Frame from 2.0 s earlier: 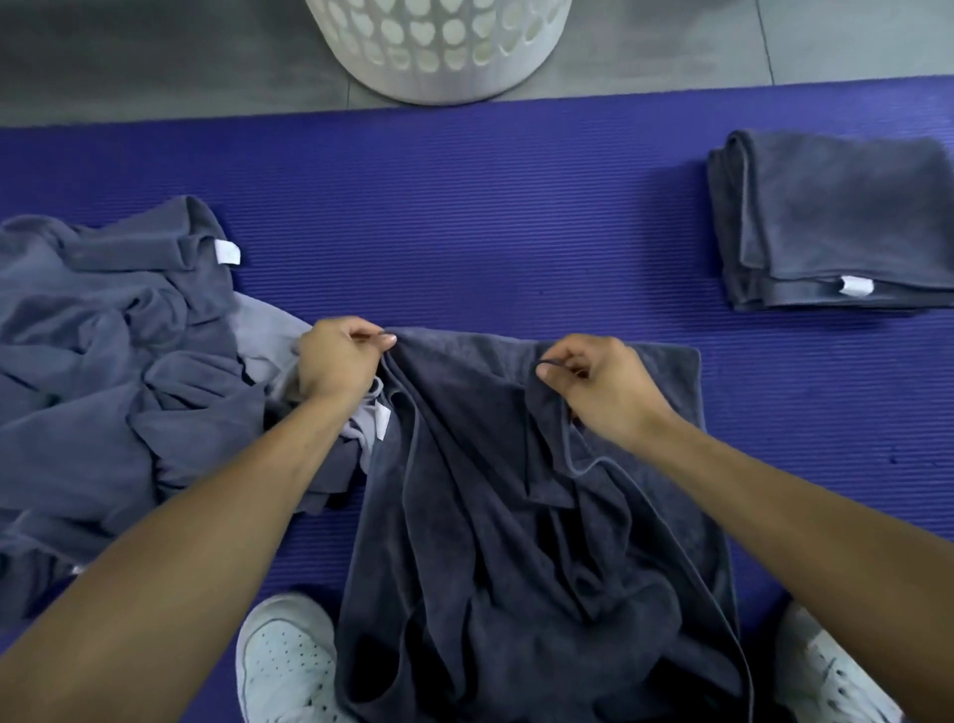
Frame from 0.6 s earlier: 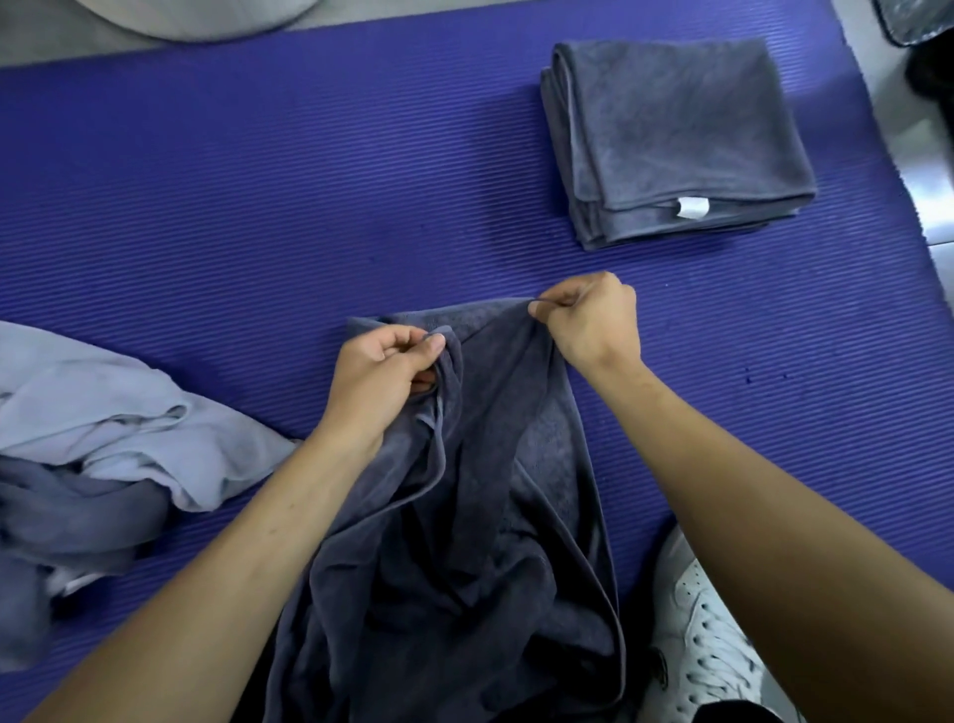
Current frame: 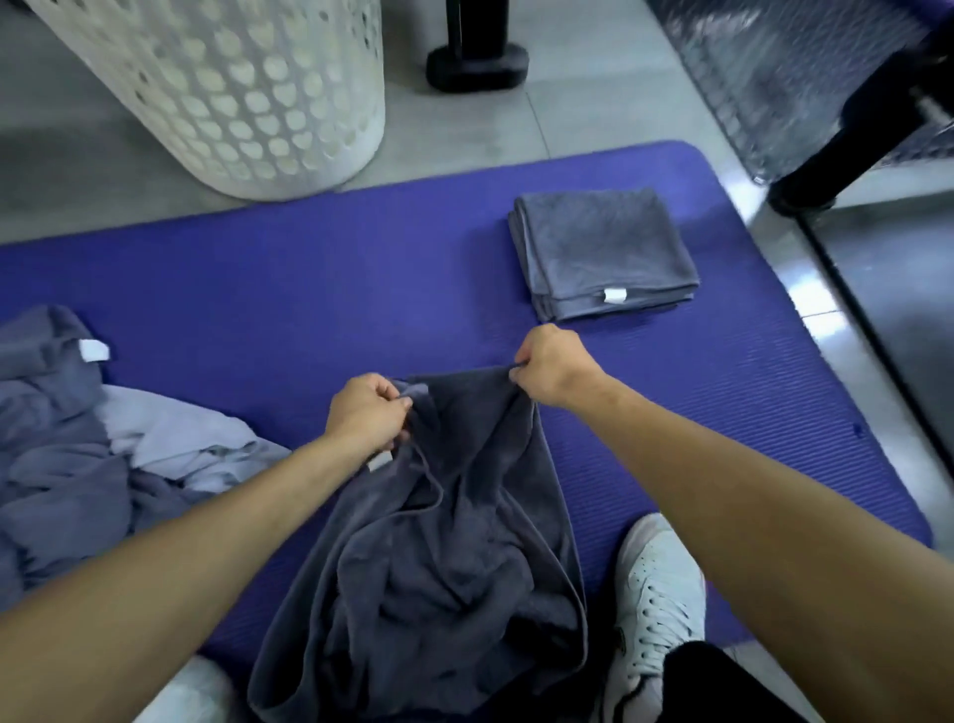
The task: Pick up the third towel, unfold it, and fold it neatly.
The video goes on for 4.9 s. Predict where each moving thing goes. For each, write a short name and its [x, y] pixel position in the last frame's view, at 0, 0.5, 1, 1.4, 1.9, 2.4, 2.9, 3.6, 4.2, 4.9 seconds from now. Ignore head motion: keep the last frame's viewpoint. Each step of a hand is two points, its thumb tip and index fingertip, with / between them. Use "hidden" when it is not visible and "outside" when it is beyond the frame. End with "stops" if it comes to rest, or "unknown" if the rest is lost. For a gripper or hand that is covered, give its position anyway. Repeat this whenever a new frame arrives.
dark gray towel with white tag: [440, 544] [500, 541] outside [475, 656] [420, 118] outside [505, 698] [496, 597] stops
left hand: [405, 396]/[401, 403] [83, 264]/[84, 286] [61, 549]/[125, 569] [190, 376]/[191, 383] outside outside [421, 648]/[405, 687] [521, 533]/[529, 465] stops
right hand: [518, 368]/[524, 366] [925, 336]/[918, 390] outside [832, 404]/[793, 457] outside outside [695, 713]/[679, 719] [592, 452]/[586, 449] [620, 442]/[627, 443] [638, 447]/[660, 464]

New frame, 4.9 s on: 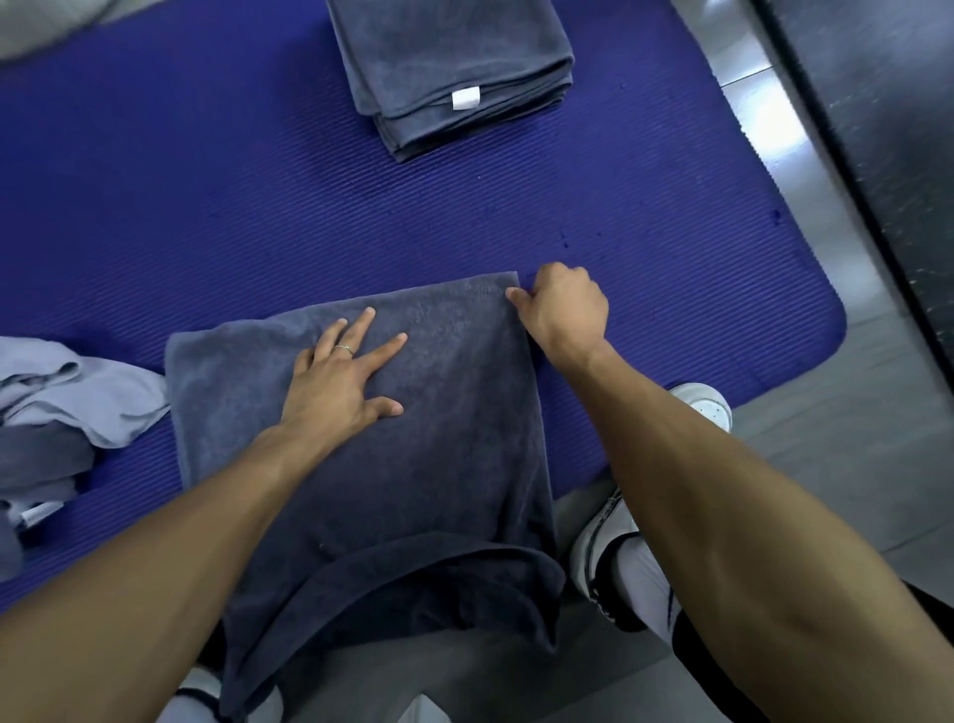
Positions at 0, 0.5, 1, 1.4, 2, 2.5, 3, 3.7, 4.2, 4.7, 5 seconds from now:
dark gray towel with white tag: [380, 470] [374, 479] [355, 480] [331, 510] [363, 487] [363, 468] [350, 484] [345, 510] stops
left hand: [405, 403]/[403, 330] [202, 345]/[207, 318] [149, 335]/[146, 325] [280, 454]/[285, 447] [450, 586]/[460, 579] [498, 581]/[501, 558] [506, 559]/[508, 555] [490, 605]/[524, 607] [506, 635]/[535, 624] [529, 655]/[542, 658] [536, 675]/[551, 685]
right hand: [516, 286]/[543, 301] [339, 363]/[349, 373] [364, 391]/[373, 398] [477, 519]/[476, 527] [533, 614]/[548, 637] [550, 647]/[554, 616] [569, 674]/[569, 664] [575, 663]/[570, 651] [562, 649]/[553, 649] [561, 650]/[549, 637] [559, 658]/[545, 646]

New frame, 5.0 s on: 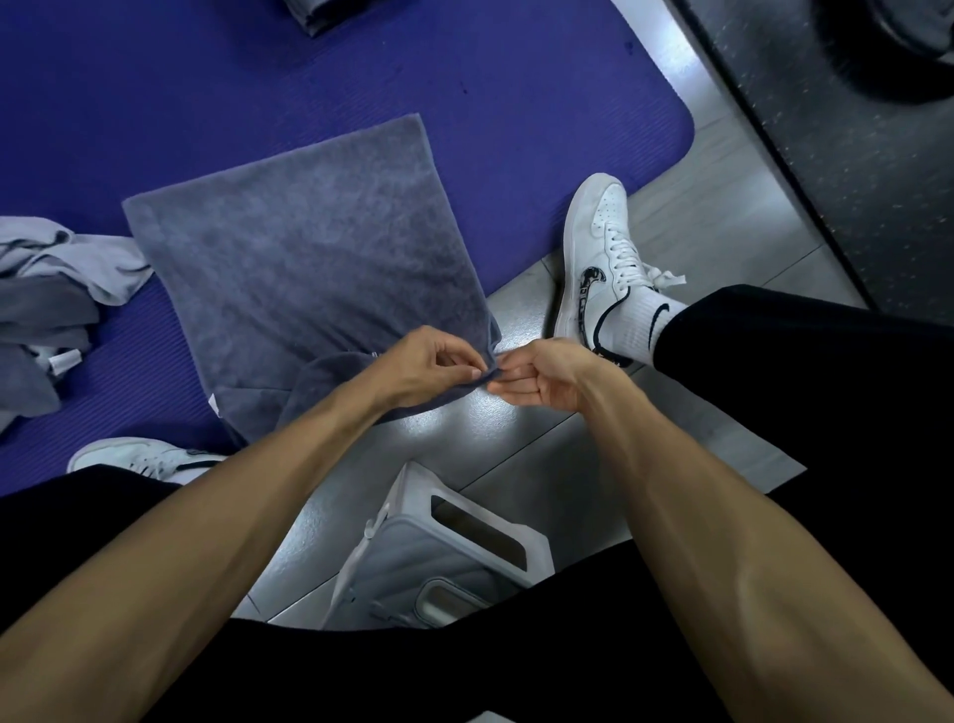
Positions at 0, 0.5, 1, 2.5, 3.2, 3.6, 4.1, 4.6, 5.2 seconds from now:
dark gray towel with white tag: [313, 276] [316, 286] [322, 277] [316, 284] [305, 297] [272, 290] [179, 242] [166, 183] [252, 249]
left hand: [478, 374]/[487, 372] [418, 348]/[425, 343] [242, 470]/[245, 459] [269, 463]/[257, 467] [255, 423]/[251, 402] [192, 365]/[192, 370] outside outside [17, 287]/[28, 297]
right hand: [495, 367]/[485, 367] [484, 343]/[478, 340] [347, 367]/[337, 363] [355, 370]/[352, 367] [378, 335]/[384, 330] [357, 275]/[372, 281] outside outside [405, 159]/[399, 168]

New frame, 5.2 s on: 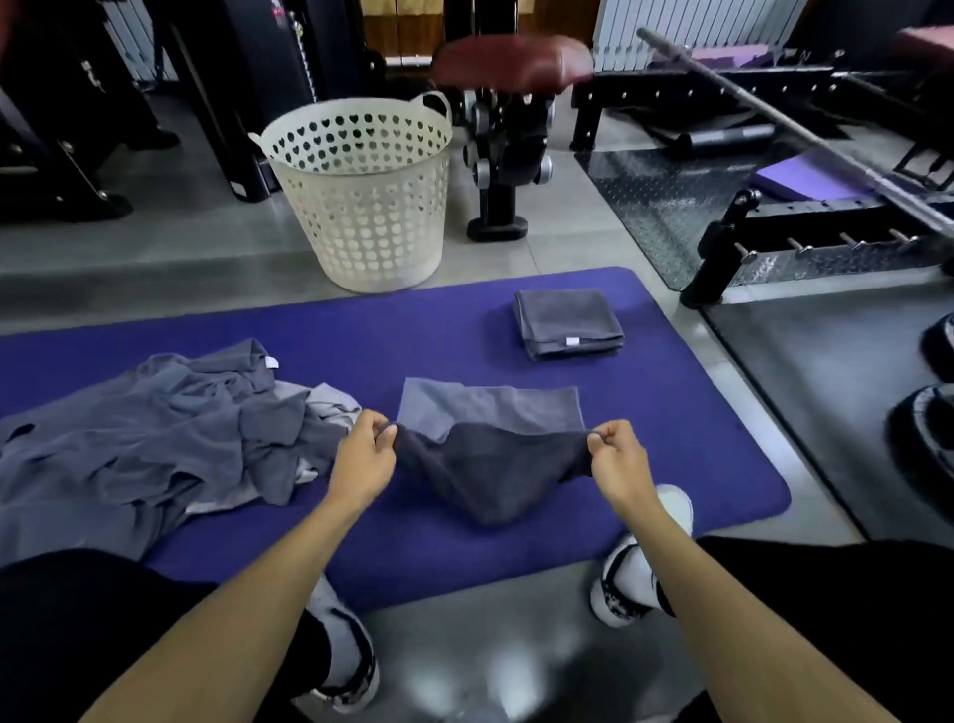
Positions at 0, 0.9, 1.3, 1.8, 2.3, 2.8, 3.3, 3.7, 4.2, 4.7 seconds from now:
dark gray towel with white tag: [492, 447] [484, 475] [507, 474] [514, 476] [520, 473] [526, 395] [493, 362] [498, 390] [501, 301] [483, 418]
left hand: [388, 423]/[389, 429] [556, 488]/[550, 487] [553, 434]/[557, 440] [573, 425]/[570, 427] [574, 414]/[568, 416] [495, 321]/[495, 313] [412, 281]/[410, 277] [416, 302]/[419, 307] [413, 229]/[416, 223] [406, 415]/[403, 420]
right hand: [598, 435]/[593, 438] [565, 480]/[563, 469] [585, 507]/[582, 507] [594, 523]/[588, 525] [595, 523]/[595, 539] [617, 352]/[621, 373] [577, 305]/[599, 315] [590, 311]/[610, 321] [573, 222]/[584, 232] [558, 412]/[570, 422]

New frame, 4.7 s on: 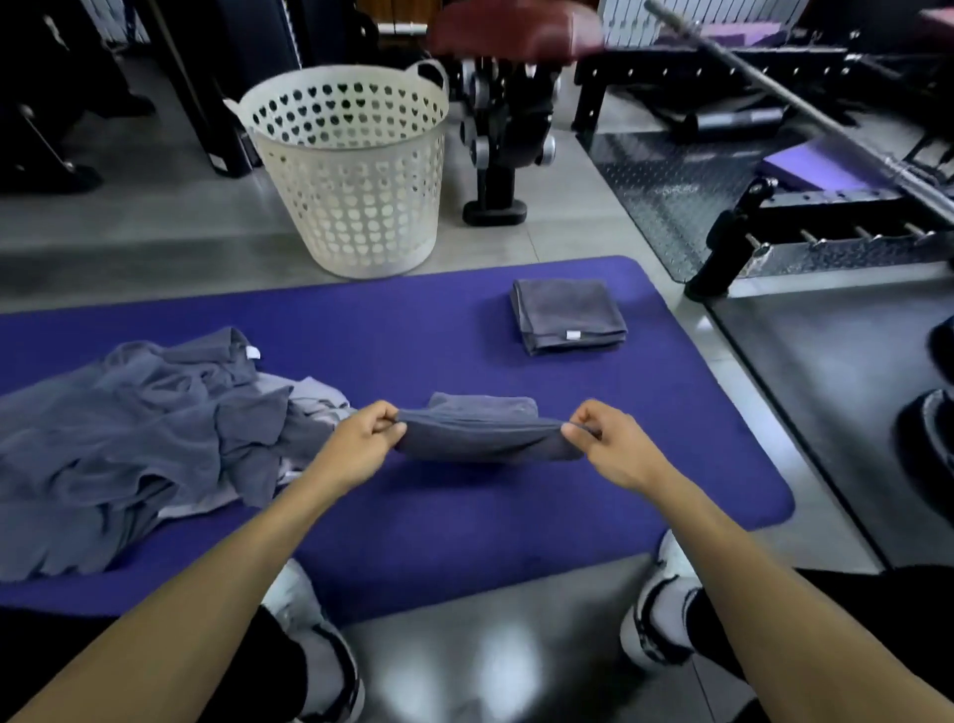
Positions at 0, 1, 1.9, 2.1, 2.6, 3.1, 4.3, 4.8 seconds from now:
dark gray towel with white tag: [483, 432] [475, 521] [474, 522] [474, 522] [478, 518] [466, 504] [576, 343] [585, 324]
left hand: [399, 427]/[395, 434] [425, 465]/[420, 456] [432, 511]/[416, 485] [417, 525]/[393, 531] [449, 508]/[437, 512] [428, 453]/[422, 455] [529, 285]/[518, 276] [546, 280]/[542, 284]
right hand: [565, 428]/[578, 439] [531, 474]/[535, 459] [504, 520]/[508, 491] [501, 544]/[503, 519] [504, 557]/[512, 530] [501, 493]/[498, 481] [638, 303]/[651, 306] [635, 278]/[634, 285]

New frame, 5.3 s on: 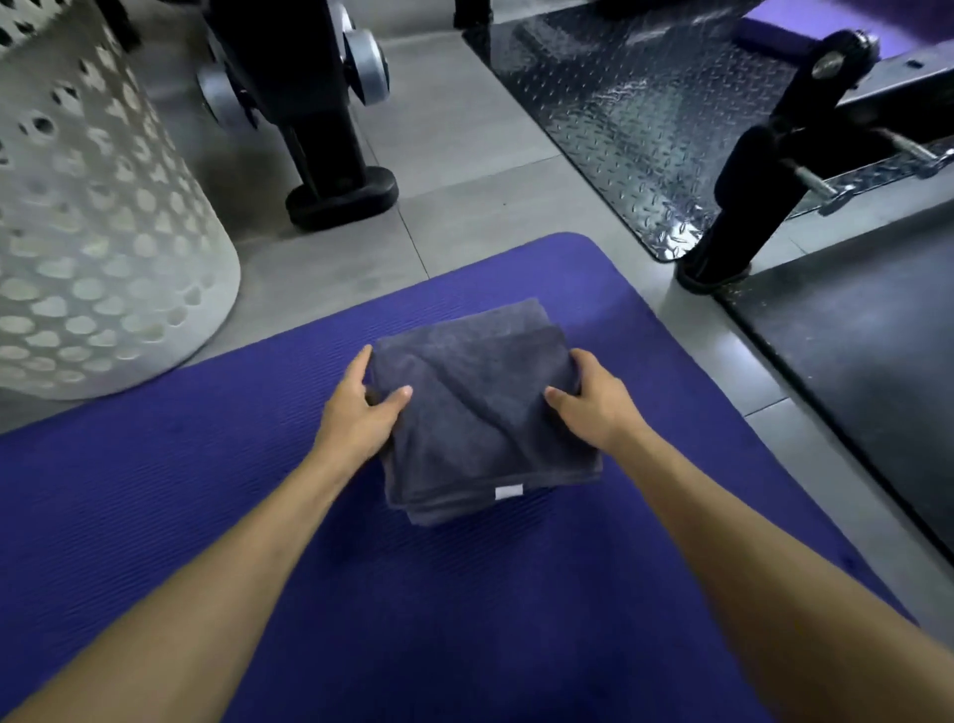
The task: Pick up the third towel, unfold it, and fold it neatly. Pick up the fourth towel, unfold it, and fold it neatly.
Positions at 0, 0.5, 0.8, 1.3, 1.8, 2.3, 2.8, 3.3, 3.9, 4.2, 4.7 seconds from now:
dark gray towel with white tag: [484, 413] [478, 382] [478, 365] [470, 373] stops
left hand: [413, 388]/[368, 346] [422, 377]/[372, 336] [404, 358]/[381, 327] [461, 404]/[434, 359] [184, 671]/[202, 661] outside outside unknown
right hand: [547, 387]/[563, 356] [546, 378]/[561, 329] [556, 343]/[563, 313] [504, 410]/[518, 365] [269, 634]/[268, 620] outside outside unknown

